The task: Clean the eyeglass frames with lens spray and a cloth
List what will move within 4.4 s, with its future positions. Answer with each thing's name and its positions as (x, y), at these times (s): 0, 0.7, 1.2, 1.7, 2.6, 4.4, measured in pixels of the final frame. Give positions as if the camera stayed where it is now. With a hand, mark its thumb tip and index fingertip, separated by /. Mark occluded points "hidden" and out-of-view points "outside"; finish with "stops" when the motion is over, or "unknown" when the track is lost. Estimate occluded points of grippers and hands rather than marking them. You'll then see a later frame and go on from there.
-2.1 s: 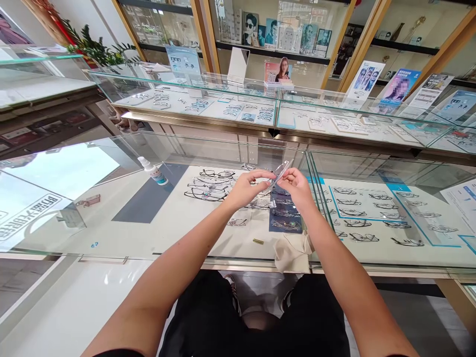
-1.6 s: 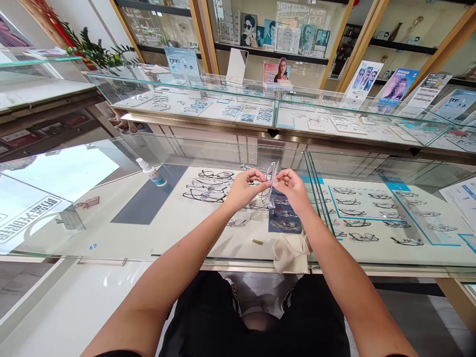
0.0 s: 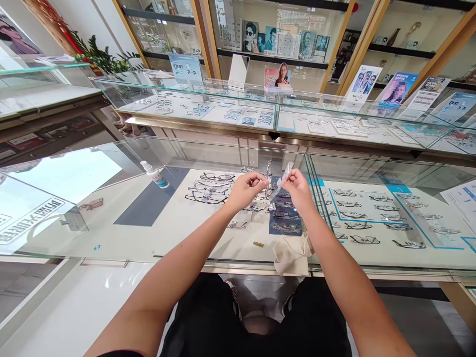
clear thin-rimmed eyeglasses: (280, 183) (272, 182) (264, 168) (268, 167) (272, 181) (286, 174)
left hand: (270, 182)/(266, 186) (258, 170)/(254, 174) (257, 171)/(256, 174) (258, 175)/(259, 178) (270, 183)/(268, 186) (161, 155)/(134, 155)
right hand: (280, 183)/(287, 180) (283, 180)/(290, 181) (276, 184)/(267, 181) (278, 183)/(269, 173) (266, 191)/(263, 180) (278, 183)/(273, 182)

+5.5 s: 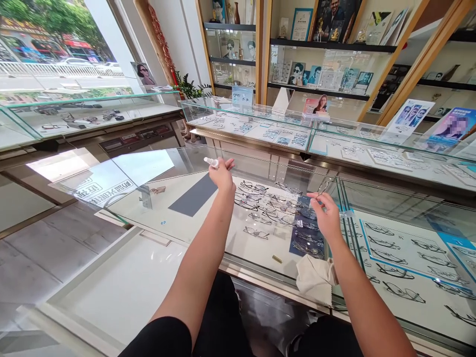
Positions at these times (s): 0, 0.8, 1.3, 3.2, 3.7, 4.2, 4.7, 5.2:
clear thin-rimmed eyeglasses: (323, 191) (322, 193) (308, 200) (321, 194) (324, 193) (326, 194) (330, 193) (333, 189)
small white spray bottle: (218, 167) (270, 183) (285, 193) hidden (212, 175) stops
beige cleaning cloth: (315, 279) (315, 279) (315, 279) (315, 279) (315, 279) (315, 279) (315, 279) (324, 270)
left hand: (222, 154)/(221, 158) (260, 160)/(267, 188) (290, 179)/(288, 199) unknown
right hand: (313, 199)/(306, 197) (317, 196)/(308, 196) (308, 200)/(299, 205) (325, 194)/(316, 197) (329, 194)/(321, 194) (331, 194)/(323, 194) (336, 191)/(328, 190) (337, 190)/(328, 189)

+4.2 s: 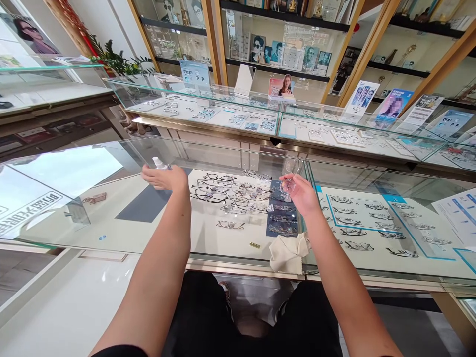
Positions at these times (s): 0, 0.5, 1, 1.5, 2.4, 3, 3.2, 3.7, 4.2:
clear thin-rimmed eyeglasses: (289, 178) (293, 176) (296, 172) (299, 172) (295, 176) (283, 182) (279, 185) (279, 184) (276, 187)
beige cleaning cloth: (288, 253) (288, 253) (294, 248) (288, 240) (266, 190) (264, 182) (261, 180) (263, 184) (265, 183)
left hand: (177, 161)/(151, 152) (281, 205)/(276, 206) (298, 248)/(295, 245) (297, 222)/(289, 223) (260, 168)/(269, 174) (263, 170)/(263, 172) (269, 178)/(265, 179) (268, 175)/(261, 179) (263, 179)/(262, 182)
right hand: (293, 177)/(287, 178) (298, 173)/(291, 173) (299, 172)/(292, 172) (303, 171)/(296, 171) (298, 175)/(292, 178) (285, 184)/(279, 187) (281, 185)/(274, 189) (281, 185)/(274, 189) (276, 186)/(271, 192)

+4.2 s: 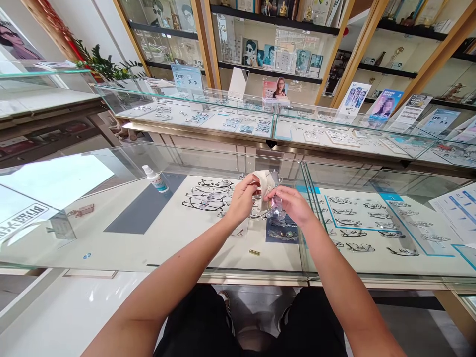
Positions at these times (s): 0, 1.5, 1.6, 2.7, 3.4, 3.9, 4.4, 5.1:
clear thin-rimmed eyeglasses: (274, 192) (273, 200) (272, 201) (271, 201) (272, 200) (273, 200) (279, 189) (284, 179)
beige cleaning cloth: (263, 188) (267, 187) (268, 188) (262, 186) (269, 183) (271, 184) (265, 186) (277, 202)
left hand: (261, 184)/(260, 188) (272, 184)/(267, 193) (272, 186)/(268, 192) (265, 177)/(265, 186) (273, 188)/(270, 185) (272, 187)/(270, 187) (259, 171)/(264, 180) (282, 196)/(284, 199)
right hand: (275, 192)/(269, 198) (271, 196)/(267, 203) (270, 196)/(265, 204) (267, 197)/(264, 203) (272, 194)/(268, 200) (270, 194)/(267, 201) (284, 187)/(278, 193) (286, 181)/(280, 185)

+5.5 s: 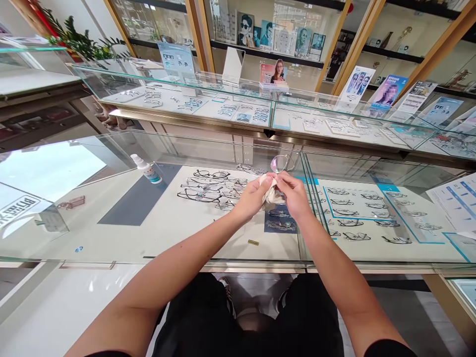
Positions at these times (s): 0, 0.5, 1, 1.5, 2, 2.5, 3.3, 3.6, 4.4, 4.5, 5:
clear thin-rimmed eyeglasses: (279, 172) (278, 172) (278, 173) (278, 172) (278, 171) (276, 170) (280, 171) (304, 166) (296, 166) (301, 166) (311, 163)
beige cleaning cloth: (272, 191) (269, 193) (267, 190) (266, 188) (270, 191) (273, 192) (273, 192) (269, 191) (282, 183) (285, 184) (297, 226)
left hand: (274, 178)/(280, 183) (269, 173)/(277, 181) (276, 178)/(278, 181) (276, 179)/(278, 180) (279, 183)/(280, 182) (282, 189)/(281, 187) (273, 175)/(276, 185) (266, 170)/(270, 179) (283, 193)/(287, 198) (284, 195)/(286, 202) (288, 200)/(289, 209)
right hand: (274, 178)/(269, 181) (273, 179)/(275, 183) (274, 179)/(275, 182) (275, 178)/(276, 181) (276, 177)/(275, 179) (276, 176)/(276, 178) (280, 175)/(280, 177) (312, 163)/(311, 165) (295, 168)/(295, 173) (299, 167)/(298, 172) (314, 161)/(312, 165)

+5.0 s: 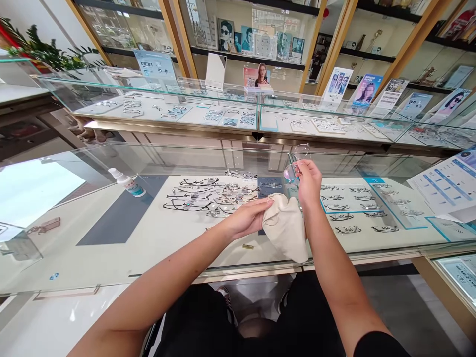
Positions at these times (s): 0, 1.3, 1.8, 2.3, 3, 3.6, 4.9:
clear thin-rimmed eyeglasses: (296, 163) (270, 188) (262, 170) (251, 91) (243, 90) (241, 90) (242, 94)
beige cleaning cloth: (286, 226) (280, 241) stops
left hand: (275, 202)/(278, 210) (270, 198)/(260, 175) (256, 178)/(241, 162) (234, 92)/(190, 43) (237, 100)/(198, 57) (236, 105)/(194, 59) (241, 103)/(203, 65)
right hand: (299, 161)/(297, 165) (275, 189)/(279, 194) (292, 173)/(283, 166) (309, 98)/(297, 89) (292, 103)/(282, 102) (265, 118)/(278, 87) (269, 115)/(282, 86)

